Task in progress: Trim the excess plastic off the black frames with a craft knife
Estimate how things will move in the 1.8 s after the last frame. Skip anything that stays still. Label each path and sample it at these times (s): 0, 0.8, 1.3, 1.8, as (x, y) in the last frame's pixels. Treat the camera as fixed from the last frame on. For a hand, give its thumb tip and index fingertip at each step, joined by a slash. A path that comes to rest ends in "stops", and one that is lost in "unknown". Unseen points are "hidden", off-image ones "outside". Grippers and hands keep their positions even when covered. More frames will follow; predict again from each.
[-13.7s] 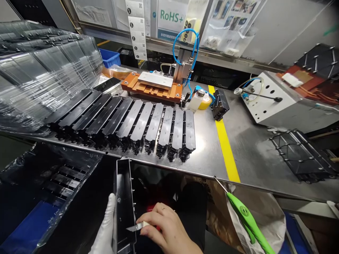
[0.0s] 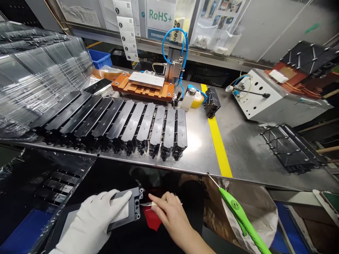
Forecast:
craft knife: (153, 205) (153, 206) (150, 215) (150, 215)
left hand: (102, 214)/(127, 193) (89, 222)/(134, 204) (107, 215)/(130, 194) (113, 211)/(132, 192)
right hand: (152, 206)/(148, 196) (149, 210)/(145, 197) (146, 215)/(144, 228) (147, 214)/(144, 229)

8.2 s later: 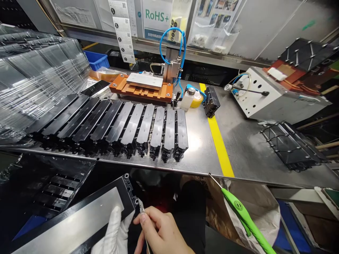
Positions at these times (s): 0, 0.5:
craft knife: (144, 215) (153, 202)
right hand: (138, 212)/(131, 225) (140, 213)/(145, 199)

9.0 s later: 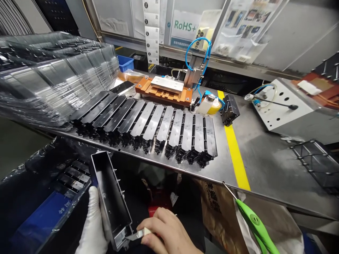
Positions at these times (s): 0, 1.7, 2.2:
black plastic frame with grey panel: (111, 200) (141, 218) hidden
craft knife: (143, 233) (157, 200) (158, 199)
left hand: (98, 187)/(120, 185) (128, 211)/(136, 208) unknown
right hand: (142, 246)/(137, 230) (157, 201)/(153, 200) (157, 202)/(155, 201)

